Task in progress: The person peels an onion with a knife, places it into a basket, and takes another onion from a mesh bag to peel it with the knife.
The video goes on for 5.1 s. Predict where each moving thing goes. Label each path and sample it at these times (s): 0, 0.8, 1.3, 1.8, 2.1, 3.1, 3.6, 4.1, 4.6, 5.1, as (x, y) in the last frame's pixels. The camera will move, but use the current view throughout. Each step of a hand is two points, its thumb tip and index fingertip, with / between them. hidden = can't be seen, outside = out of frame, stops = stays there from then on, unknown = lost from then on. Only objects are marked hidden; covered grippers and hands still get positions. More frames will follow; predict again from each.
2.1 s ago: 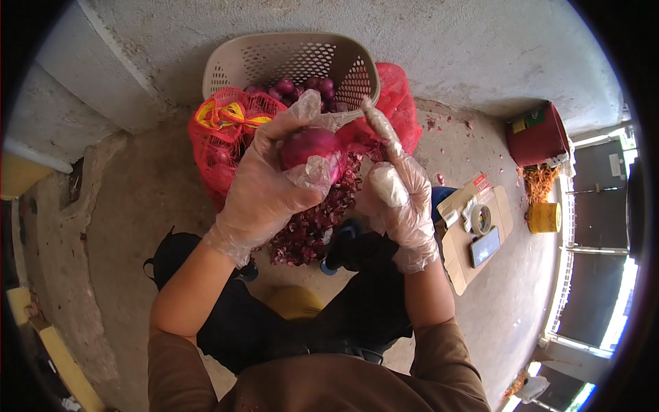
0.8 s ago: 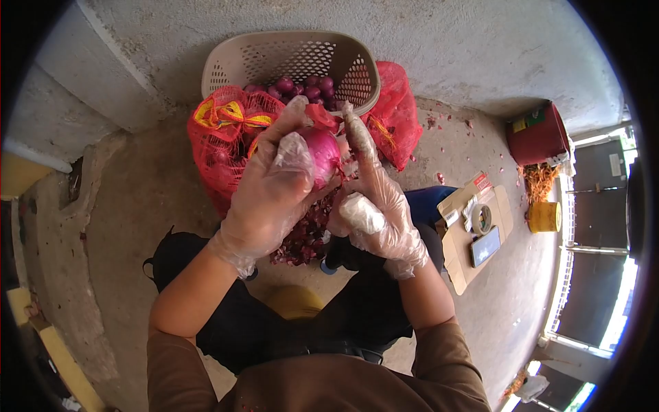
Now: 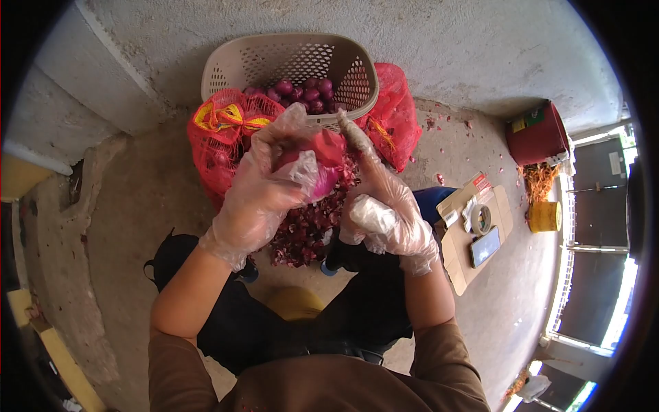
peeled red onion: (310, 173) (301, 160) (316, 202) (300, 170) (290, 146) (304, 155) (307, 155) (307, 156) (305, 160) (304, 161)
small knife with blue handle: hidden hidden (356, 187) (350, 185) (355, 173) (357, 149) (332, 184) (334, 182) (336, 189) (349, 168)
left hand: (301, 194)/(302, 118) (281, 160)/(302, 102) (332, 217)/(351, 161) (305, 166)/(316, 143) (273, 123)/(296, 113) (281, 133)/(304, 109) (286, 135)/(303, 110) (282, 134)/(309, 114) stops
right hand: (350, 203)/(341, 135) (366, 173)/(359, 128) (338, 195)/(364, 127) (345, 203)/(356, 141) (350, 192)/(356, 141) (354, 169)/(353, 120) (324, 201)/(335, 126) (328, 205)/(326, 136) (336, 208)/(323, 140) (342, 184)/(334, 130)

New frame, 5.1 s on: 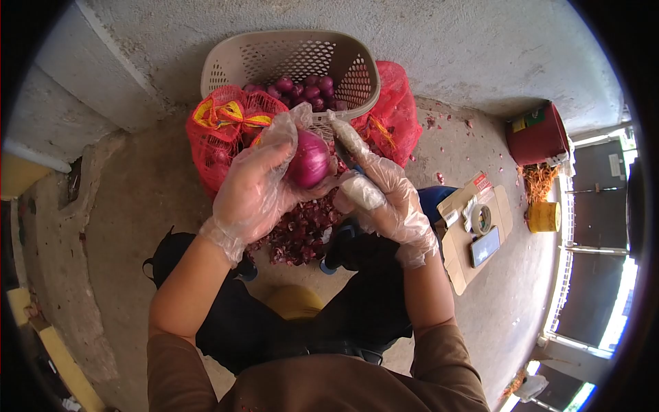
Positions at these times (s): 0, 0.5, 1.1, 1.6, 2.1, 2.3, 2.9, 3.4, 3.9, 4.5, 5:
peeled red onion: (306, 160) (291, 167) (289, 175) (292, 178) (295, 91) (279, 64) (260, 82) stops
red onion with dry skin: hidden hidden hidden hidden hidden hidden hidden hidden (260, 155) (301, 145) (310, 158)
small knife with blue handle: (352, 167) (358, 166) (344, 193) (351, 189) (364, 168) (361, 167) hidden hidden hidden (337, 169) (337, 181)
left hand: (285, 135)/(309, 113) (273, 139)/(308, 113) (278, 135)/(313, 116) (284, 151)/(312, 125) (293, 73)/(294, 65) (275, 62)/(271, 49) (260, 164)/(254, 162) (254, 203)/(257, 186) (257, 153)/(271, 134) (284, 130)/(299, 109) (293, 147)/(307, 128)
right hand: (345, 184)/(337, 129) (347, 179)/(367, 115) (337, 213)/(343, 133) (345, 206)/(352, 134) (360, 183)/(359, 147) (359, 182)/(356, 156) (357, 163)/(369, 175) (354, 158)/(370, 170) (356, 172)/(361, 157) (332, 181)/(350, 117) (330, 196)/(342, 127)

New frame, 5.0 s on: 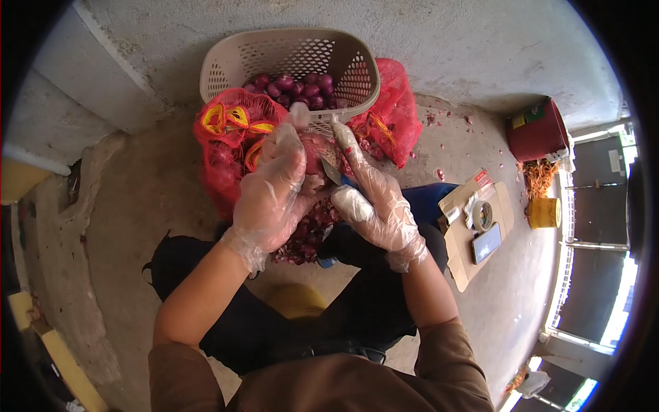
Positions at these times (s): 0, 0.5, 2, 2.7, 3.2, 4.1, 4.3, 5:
red onion with dry skin: (313, 157) (294, 156) (298, 165) (286, 169) (288, 179) (287, 184) (284, 181) (292, 173)
small knife with blue handle: (341, 179) (318, 174) (330, 180) (317, 180) (313, 192) (311, 186) (310, 184) hidden
left hand: (296, 145)/(310, 126) (279, 146)/(298, 118) (302, 181)/(298, 128) (297, 177)/(283, 137) (282, 181)/(286, 138) (275, 155)/(287, 143) (288, 178)/(285, 141) (291, 166)/(298, 138)
right hand: (334, 195)/(345, 125) (313, 187)/(317, 128) (325, 193)/(321, 139) (312, 194)/(311, 140) (310, 215)/(303, 153) (303, 207)/(301, 149) (303, 204)/(300, 149) (311, 197)/(309, 148)

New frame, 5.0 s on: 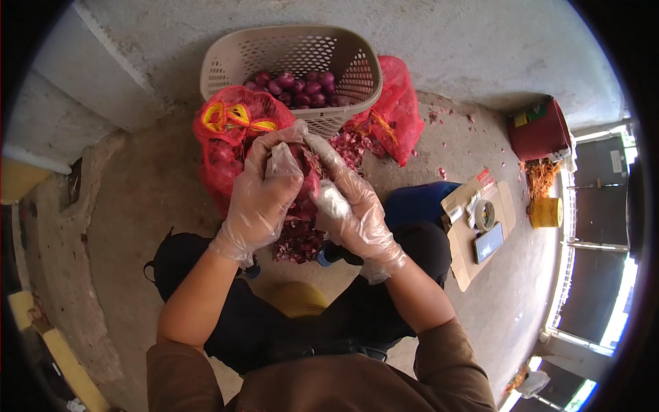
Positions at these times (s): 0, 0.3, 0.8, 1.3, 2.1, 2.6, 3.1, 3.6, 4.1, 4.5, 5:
red onion with dry skin: (292, 172) (282, 183) (285, 182) (294, 162) (332, 184) (334, 189) (353, 177) (311, 176) (303, 173) (295, 164) (306, 159)
small knife with blue handle: hidden hidden hidden hidden (352, 166) (359, 166) (373, 152) (362, 159) (354, 178) (349, 180) (340, 184)
left hand: (291, 165)/(299, 136) (278, 167)/(291, 144) (268, 180)/(299, 137) (308, 185)/(296, 137) (327, 198)/(330, 154) (309, 163)/(312, 174) (336, 200)/(313, 144) (325, 190)/(311, 145) (307, 189)/(312, 136) (301, 180)/(304, 124) (311, 181)/(302, 119)
right hand: (312, 196)/(310, 146) (302, 205)/(300, 145) (317, 188)/(308, 138) (343, 198)/(346, 149) (333, 187)/(332, 161) (368, 200)/(344, 150) (381, 176)/(359, 142) (341, 166)/(331, 150) (346, 189)/(371, 130) (362, 178)/(363, 126) (335, 194)/(337, 130)

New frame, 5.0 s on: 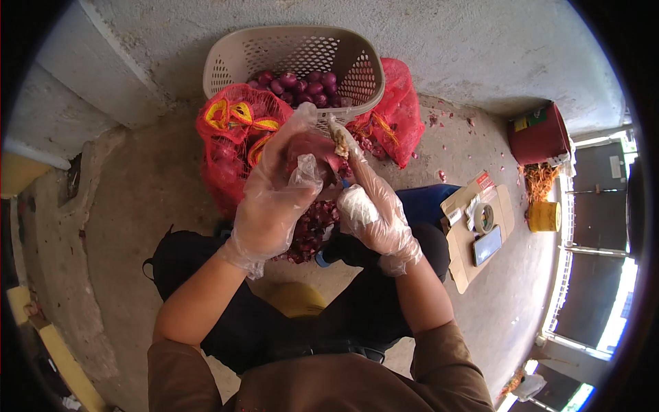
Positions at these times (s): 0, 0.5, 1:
small knife with blue handle: (344, 183) (339, 180) (329, 177)
left hand: (316, 179)/(308, 118) (315, 177)/(308, 121) (307, 169)/(305, 127)
right hand: (340, 194)/(342, 130) (329, 193)/(337, 132) (325, 185)/(334, 134)

